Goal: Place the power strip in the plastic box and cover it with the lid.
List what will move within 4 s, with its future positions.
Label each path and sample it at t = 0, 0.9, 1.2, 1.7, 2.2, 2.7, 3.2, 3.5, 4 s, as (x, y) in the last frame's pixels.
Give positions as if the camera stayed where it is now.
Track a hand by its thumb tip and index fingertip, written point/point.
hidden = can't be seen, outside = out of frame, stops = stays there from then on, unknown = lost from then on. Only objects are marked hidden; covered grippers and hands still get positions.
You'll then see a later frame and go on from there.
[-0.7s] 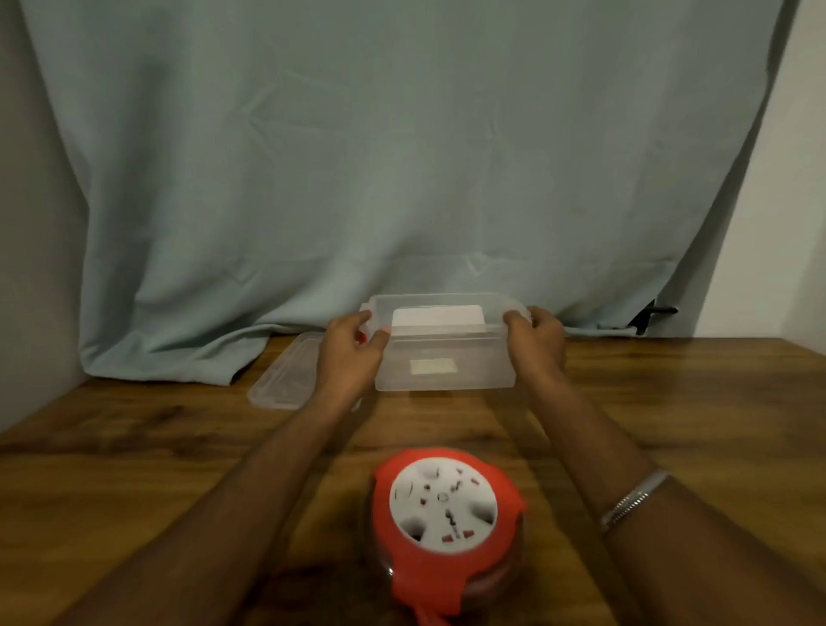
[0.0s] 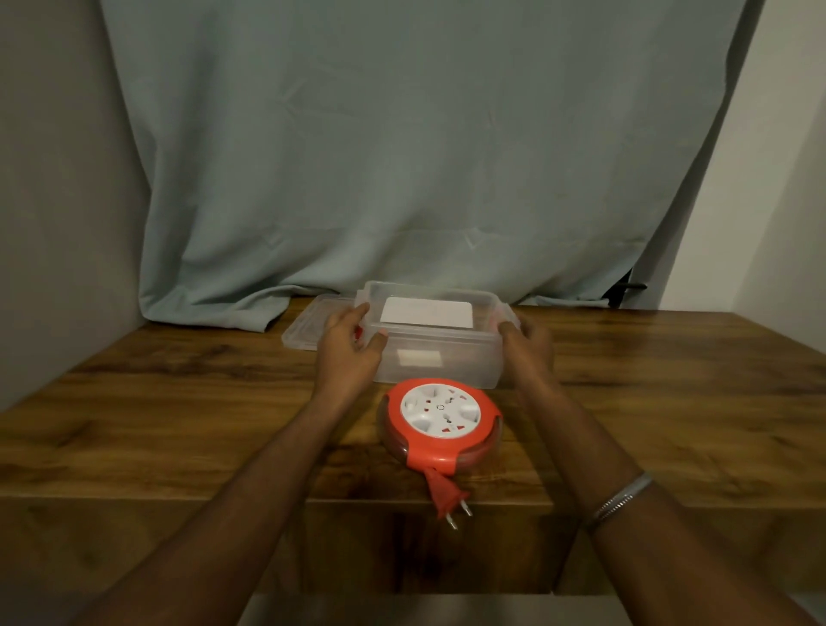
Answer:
clear plastic box: (434, 337) (451, 326) (451, 326) (443, 323) (437, 318) (433, 324) (441, 336) stops
round red and white power strip: (440, 416) (439, 418) (454, 374) (430, 267) (434, 308) (427, 329) stops
clear plastic lid: (321, 321) (321, 321) (321, 321) (321, 321) (321, 321) (321, 321) (321, 321) (336, 321) (328, 257)
left hand: (381, 327)/(363, 299) (396, 398)/(392, 393) (396, 351)/(389, 341) (406, 343)/(382, 305) (392, 336)/(377, 306) (381, 335)/(368, 303) (352, 344)/(350, 313) (342, 353)/(342, 347) (299, 208)/(294, 216)
right hand: (504, 321)/(509, 312) (466, 387)/(485, 406) (481, 346)/(480, 355) (434, 232)/(437, 221) (435, 277)/(431, 268) (434, 309)/(437, 298) (519, 302)/(519, 300) (522, 315)/(522, 301) (517, 312)/(520, 301)

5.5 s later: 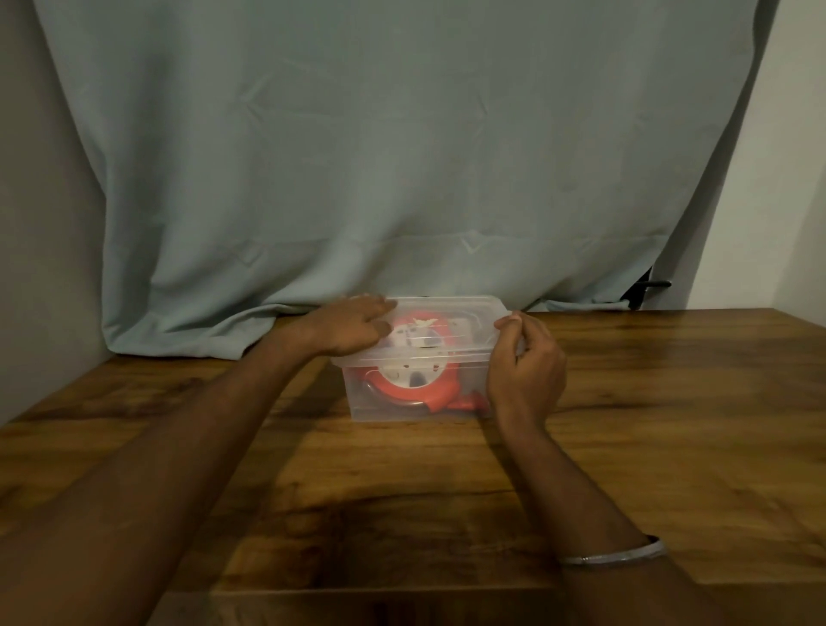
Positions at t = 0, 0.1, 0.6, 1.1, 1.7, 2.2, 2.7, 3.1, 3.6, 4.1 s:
clear plastic box: (421, 373) (422, 372) (421, 372) (428, 369) (425, 370) (424, 367) (419, 366) (421, 365) (417, 368) (410, 332)
round red and white power strip: (413, 359) (413, 359) (413, 359) (413, 359) (413, 359) (413, 359) (413, 359) (413, 359) (413, 359) (399, 325)
clear plastic lid: (422, 328) (423, 325) (422, 327) (424, 325) (421, 327) (421, 325) (418, 325) (419, 326) (415, 329) (406, 300)
left hand: (387, 318)/(388, 293) (392, 321)/(395, 303) (453, 327)/(445, 308) (468, 312)/(479, 306) (451, 324)/(454, 309) (364, 302)/(367, 294) (345, 321)/(343, 327) (340, 319)/(329, 332) (356, 321)/(350, 340) (364, 349)/(374, 302)
right hand: (518, 321)/(501, 319) (516, 325)/(501, 319) (513, 324)/(509, 317) (510, 327)/(545, 334) (508, 332)/(524, 311) (512, 333)/(488, 329) (510, 332)/(488, 334) (508, 332)/(489, 339) (499, 336)/(484, 331) (460, 335)/(455, 317)

